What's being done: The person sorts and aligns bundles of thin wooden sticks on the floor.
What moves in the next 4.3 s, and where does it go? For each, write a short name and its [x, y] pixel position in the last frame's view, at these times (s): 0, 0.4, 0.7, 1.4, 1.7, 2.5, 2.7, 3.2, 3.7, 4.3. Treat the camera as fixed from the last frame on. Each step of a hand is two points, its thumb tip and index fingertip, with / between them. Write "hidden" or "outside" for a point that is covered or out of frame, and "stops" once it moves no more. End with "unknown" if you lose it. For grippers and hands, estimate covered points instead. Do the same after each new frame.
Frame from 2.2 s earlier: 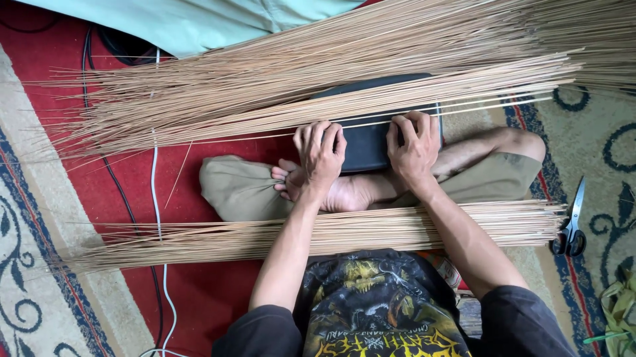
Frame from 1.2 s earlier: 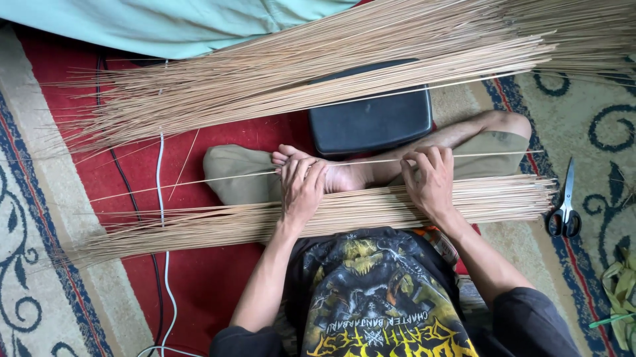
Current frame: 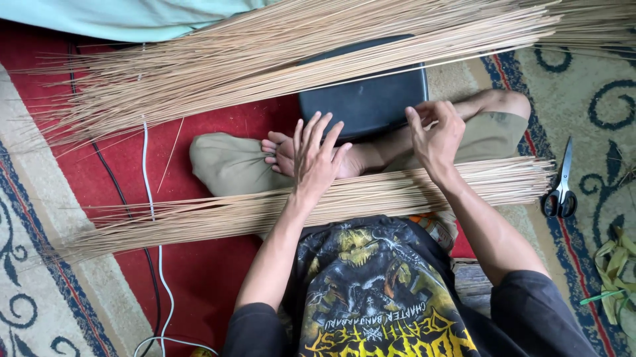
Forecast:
left hand: [346, 141]/[341, 123] [380, 96]/[370, 60] [381, 100]/[370, 63] [382, 102]/[370, 65] [382, 102]/[371, 64] [382, 102]/[370, 65] [382, 104]/[371, 66] [382, 104]/[370, 66] [380, 104]/[369, 66] [368, 95]/[370, 76]
right hand: [408, 109]/[417, 111] [407, 72]/[420, 74] [413, 70]/[417, 76] [420, 76]/[429, 81] [411, 79]/[415, 83] [477, 87]/[480, 88] [495, 90]/[509, 83] [434, 65]/[435, 60] [430, 62]/[431, 61] [464, 75]/[464, 77]

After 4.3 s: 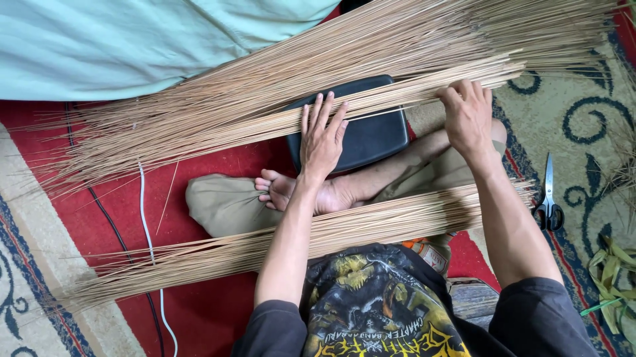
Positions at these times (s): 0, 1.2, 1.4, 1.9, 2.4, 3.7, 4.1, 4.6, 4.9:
thin wooden stick: [318, 128] [301, 139] [300, 161] hidden hidden hidden hidden hidden hidden
left hand: [347, 121]/[347, 103] [298, 143]/[296, 135] [284, 169]/[278, 164] [278, 225]/[277, 223] [291, 235]/[291, 234] [288, 234]/[286, 232] [308, 231]/[295, 214] [328, 238]/[309, 217] [325, 232]/[307, 215]
right hand: [439, 95]/[439, 96] [394, 124]/[393, 122] [405, 141]/[404, 140] [408, 194]/[407, 191] [348, 226]/[352, 217] [385, 188]/[386, 170] [370, 213]/[371, 200] [366, 226]/[379, 197] [368, 218]/[378, 191]

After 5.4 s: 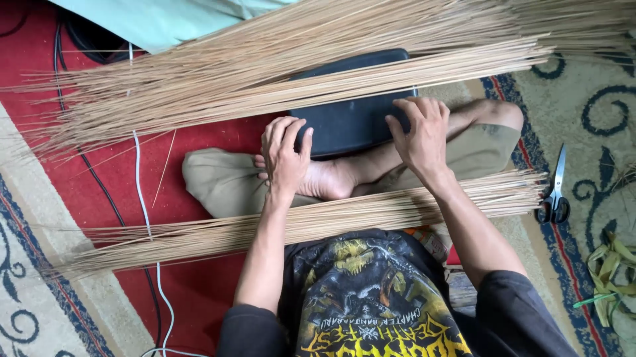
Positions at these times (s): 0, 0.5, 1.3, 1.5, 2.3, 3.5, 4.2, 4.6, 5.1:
left hand: [315, 129]/[307, 120] [323, 78]/[321, 69] [326, 79]/[326, 77] [325, 79]/[326, 76] [318, 154]/[318, 147] [319, 205]/[318, 195] [317, 103]/[317, 100] [319, 72]/[315, 68] [323, 77]/[320, 74]
right hand: [386, 118]/[395, 102] [376, 71]/[378, 65] [377, 73]/[380, 69] [377, 72]/[381, 69] [375, 141]/[376, 138] [379, 197]/[382, 187] [381, 104]/[386, 99] [372, 65]/[378, 62] [377, 71]/[380, 69]

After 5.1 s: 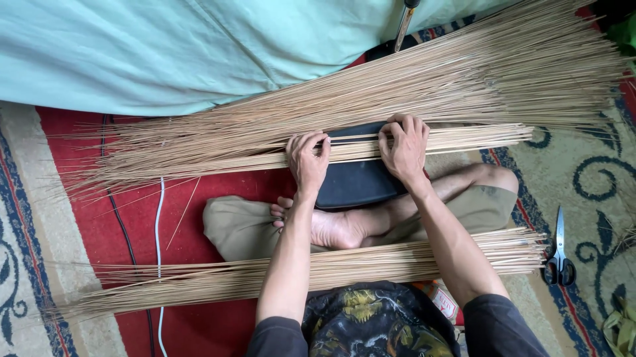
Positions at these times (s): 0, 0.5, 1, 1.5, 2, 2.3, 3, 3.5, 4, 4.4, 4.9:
thin wooden stick: hidden hidden hidden hidden [316, 195] [316, 230] hidden hidden hidden hidden hidden
slim bundle of pale wooden sticks: [314, 154] [313, 157] [314, 165] [318, 173] [316, 188] stops
left hand: [330, 139]/[328, 137] [331, 139]/[328, 140] [331, 145]/[329, 146] [332, 154]/[330, 152] [331, 194]/[328, 190] [320, 230]/[316, 226] [303, 265]/[302, 263] [302, 265]/[298, 265] [302, 265]/[298, 264] [311, 251]/[305, 248] [329, 189]/[323, 188]
right hand: [380, 135]/[383, 134] [382, 134]/[386, 135] [382, 137]/[386, 137] [384, 147]/[388, 147] [388, 186]/[392, 185] [387, 218]/[393, 216] [392, 248]/[397, 246] [390, 253]/[396, 250] [392, 252]/[397, 245] [390, 239]/[396, 235] [379, 181]/[383, 175]

